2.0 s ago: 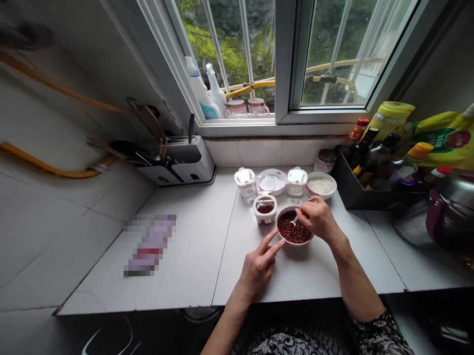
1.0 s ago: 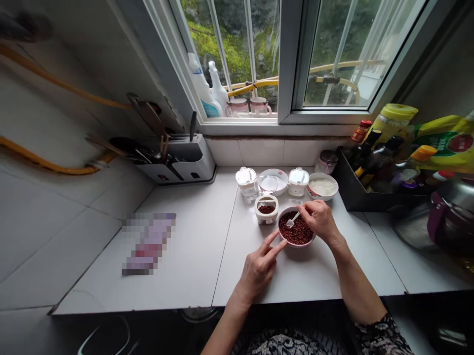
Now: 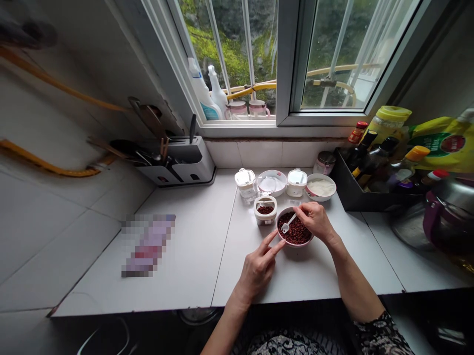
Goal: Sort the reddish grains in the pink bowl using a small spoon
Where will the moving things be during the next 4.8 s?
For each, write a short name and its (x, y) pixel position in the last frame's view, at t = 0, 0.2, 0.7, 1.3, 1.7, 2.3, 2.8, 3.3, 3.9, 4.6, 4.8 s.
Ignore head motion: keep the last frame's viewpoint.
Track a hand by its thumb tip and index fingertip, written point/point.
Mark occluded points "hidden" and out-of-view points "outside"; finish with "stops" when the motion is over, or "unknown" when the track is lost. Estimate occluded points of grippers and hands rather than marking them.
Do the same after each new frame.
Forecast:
small white plastic spoon: (288, 224) (288, 224) (288, 216) (273, 207) (293, 216) (289, 218) (287, 224) (289, 220) (285, 203) (295, 219) (291, 220)
right hand: (293, 206)/(301, 220) (294, 205)/(303, 219) (297, 200)/(301, 215) (283, 203)/(283, 212) (301, 201)/(304, 213) (297, 202)/(301, 216) (294, 206)/(302, 220) (297, 203)/(305, 218) (299, 192)/(298, 206) (301, 203)/(306, 215) (297, 204)/(302, 217)

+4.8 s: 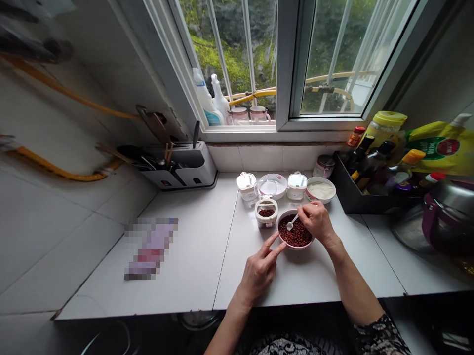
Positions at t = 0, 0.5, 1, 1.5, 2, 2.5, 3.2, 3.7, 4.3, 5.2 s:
small white plastic spoon: (292, 223) (291, 225) (291, 221) (289, 207) (290, 208) (289, 223) (291, 216) (276, 205) (289, 223) (289, 221)
right hand: (297, 207)/(302, 220) (296, 207)/(304, 221) (301, 204)/(308, 218) (300, 195)/(299, 209) (304, 201)/(302, 212) (296, 206)/(300, 219) (302, 200)/(305, 214) (287, 199)/(287, 209) (296, 207)/(301, 219) (299, 204)/(307, 218)

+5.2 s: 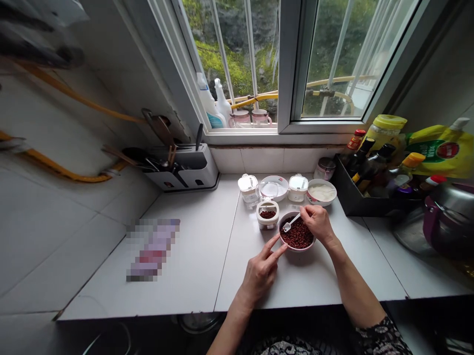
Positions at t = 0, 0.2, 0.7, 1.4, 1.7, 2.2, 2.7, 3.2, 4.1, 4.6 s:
small white plastic spoon: (290, 223) (290, 223) (285, 207) (295, 224) (289, 229) (291, 226) (292, 225) (291, 225) (289, 209) (275, 209)
right hand: (300, 206)/(307, 220) (300, 206)/(305, 220) (299, 196)/(298, 210) (304, 206)/(309, 219) (296, 211)/(304, 224) (300, 207)/(308, 221) (300, 207)/(309, 221) (300, 207)/(307, 221) (300, 195)/(302, 210) (287, 206)/(285, 213)

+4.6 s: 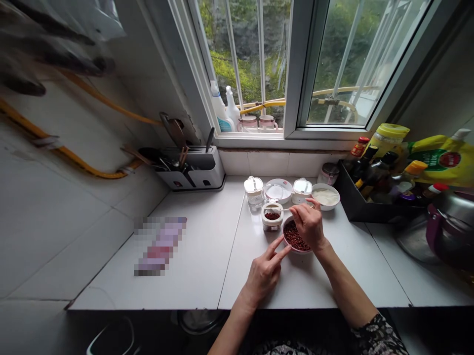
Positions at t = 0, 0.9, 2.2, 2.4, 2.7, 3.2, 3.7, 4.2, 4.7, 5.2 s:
small white plastic spoon: (281, 210) (295, 225) (292, 229) (295, 229) (294, 230) (295, 229) (296, 228) (296, 228) (297, 219) (281, 211)
right hand: (292, 208)/(290, 215) (305, 208)/(308, 223) (301, 210)/(307, 225) (302, 210)/(308, 225) (299, 212)/(305, 227) (303, 211)/(310, 225) (304, 209)/(311, 224) (304, 209)/(312, 224) (306, 203)/(309, 218) (290, 206)/(289, 214)

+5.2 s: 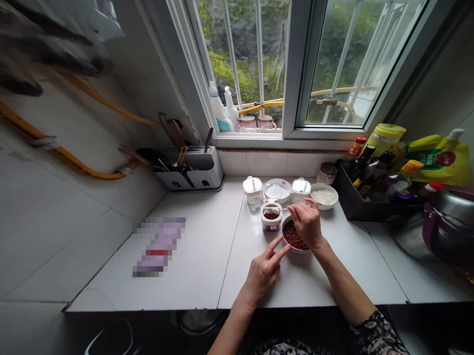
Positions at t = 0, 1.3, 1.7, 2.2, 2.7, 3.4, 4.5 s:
small white plastic spoon: (280, 210) (292, 227) (292, 226) (294, 223) (286, 208) (295, 226) (294, 226)
right hand: (289, 205)/(288, 213) (299, 211)/(302, 223) (302, 209)/(308, 223) (305, 206)/(311, 221) (298, 202)/(297, 213) (303, 211)/(306, 223) (302, 209)/(307, 223)

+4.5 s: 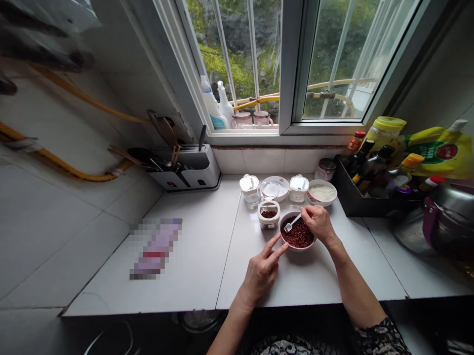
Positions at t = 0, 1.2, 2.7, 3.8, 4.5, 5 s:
small white plastic spoon: (292, 224) (289, 225) (290, 208) (291, 228) (292, 225) (292, 224)
right hand: (300, 207)/(305, 221) (297, 210)/(302, 223) (303, 196)/(303, 211) (297, 212)/(306, 224) (301, 209)/(310, 221) (302, 208)/(310, 222)

